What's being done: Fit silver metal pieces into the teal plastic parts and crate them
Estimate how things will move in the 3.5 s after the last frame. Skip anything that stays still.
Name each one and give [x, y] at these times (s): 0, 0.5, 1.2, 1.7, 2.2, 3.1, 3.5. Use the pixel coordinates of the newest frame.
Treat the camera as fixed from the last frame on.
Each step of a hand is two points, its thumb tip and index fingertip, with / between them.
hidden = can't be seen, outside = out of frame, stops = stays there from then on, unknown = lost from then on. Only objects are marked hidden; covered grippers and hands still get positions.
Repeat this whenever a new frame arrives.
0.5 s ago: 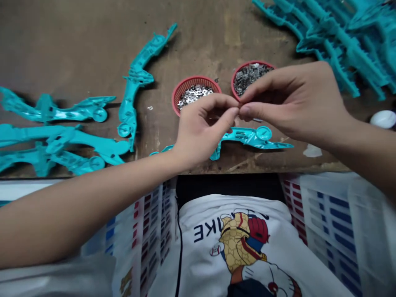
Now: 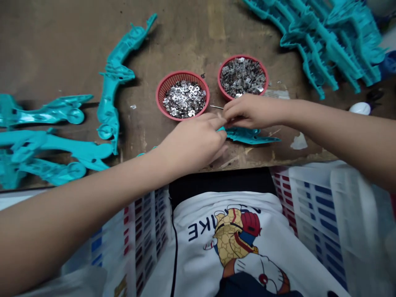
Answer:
teal plastic bow-shaped part: [213, 139] [207, 140] [207, 138] [206, 139] [207, 138] [206, 136] [204, 136]
thin metal tool: [217, 107] [217, 107] [234, 117] hidden hidden [240, 108] [238, 107]
left hand: [220, 141]/[220, 141] [210, 139]/[210, 143] [207, 134]/[212, 132] [210, 134]/[216, 129] [211, 134]/[213, 134] [216, 132]/[217, 131] [212, 134]/[217, 132]
right hand: [226, 124]/[225, 130] [223, 127]/[222, 134] [240, 119]/[240, 117] [240, 131]/[240, 131] [241, 133]/[239, 133] [237, 115]/[229, 120] [236, 116]/[234, 117]

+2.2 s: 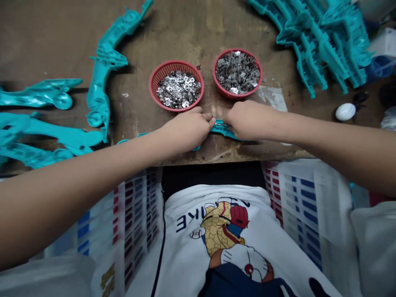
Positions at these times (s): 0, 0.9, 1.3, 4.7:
teal plastic bow-shaped part: [201, 132] [201, 130] [198, 130] [251, 41]
teal plastic bow-shaped part: [108, 60] [108, 60] [108, 60] [194, 139]
thin metal tool: hidden [231, 99] [233, 100] [219, 104]
left hand: [205, 127]/[207, 128] [210, 126]/[211, 125] [206, 127]/[211, 125] [169, 85]/[172, 84]
right hand: [234, 127]/[232, 128] [230, 108]/[223, 113] [230, 110]/[228, 111] [228, 129]/[224, 130]

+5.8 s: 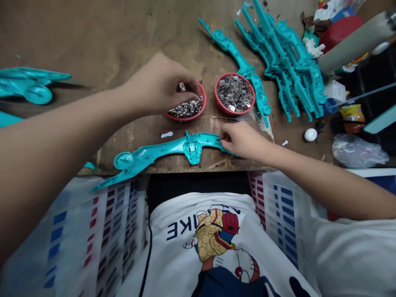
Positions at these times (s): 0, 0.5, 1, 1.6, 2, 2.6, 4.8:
thin metal tool: [226, 118] [226, 118] [226, 118] [226, 118] [226, 118] [226, 118] [229, 134]
small silver metal piece: [199, 96] [221, 111] [228, 125] [216, 132] [215, 133] hidden hidden
left hand: [194, 95]/[196, 94] [226, 119]/[211, 122] [206, 144]/[204, 140] [201, 144]/[206, 145] [202, 143]/[206, 146] [201, 143]/[211, 143] unknown
right hand: [225, 141]/[219, 143] [217, 128]/[215, 118] [230, 130]/[226, 128] [220, 134]/[214, 136] [216, 138]/[214, 139] [222, 126]/[219, 126] [235, 142]/[235, 142]

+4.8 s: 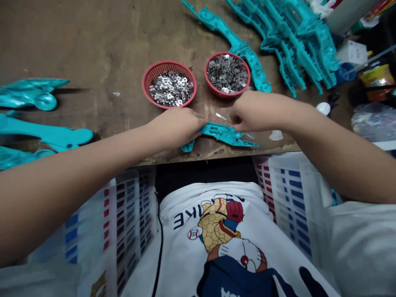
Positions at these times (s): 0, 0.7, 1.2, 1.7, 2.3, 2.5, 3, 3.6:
thin metal tool: [223, 118] [221, 105] [227, 94] [227, 99] [230, 109] [231, 111] [227, 117] [222, 113]
right hand: [232, 127]/[233, 128] [221, 117]/[212, 118] [221, 112]/[212, 109] [218, 104]/[215, 108] [222, 113]/[218, 110] [223, 114]/[220, 112] [225, 112]/[222, 110] [225, 127]/[218, 122]

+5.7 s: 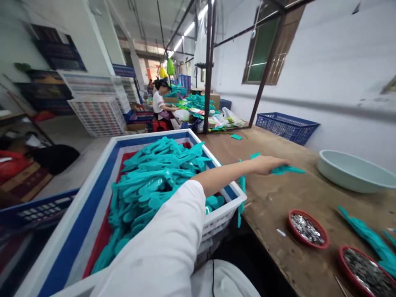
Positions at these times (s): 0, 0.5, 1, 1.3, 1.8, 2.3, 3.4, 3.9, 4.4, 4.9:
teal plastic bow-shaped part: [277, 169] outside [315, 269] [310, 265] [302, 262] [304, 257] [304, 257] [306, 257] [306, 258] [312, 260]
small silver metal piece: hidden hidden hidden hidden hidden hidden hidden [323, 231] [328, 246] [336, 266]
left hand: [270, 168]/[286, 164] [263, 290]/outside [296, 242]/[305, 250] [287, 254]/[299, 258] [285, 242]/[287, 250] [306, 233]/[306, 235] [310, 232]/[304, 227] [314, 228]/[312, 233] unknown

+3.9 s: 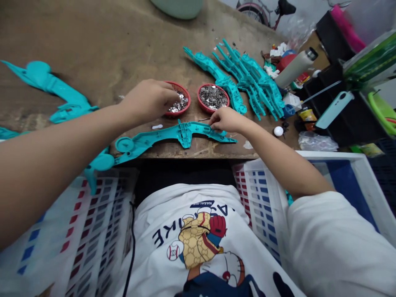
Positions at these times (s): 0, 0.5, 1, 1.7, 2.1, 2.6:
small silver metal piece: [180, 99] [189, 110] [198, 121] [198, 106] [197, 109] [201, 124]
right hand: [214, 129]/[208, 129] [213, 127]/[209, 130] [202, 124]/[200, 123] [188, 109]/[196, 101] [191, 114]/[194, 112] [204, 127]/[201, 130]

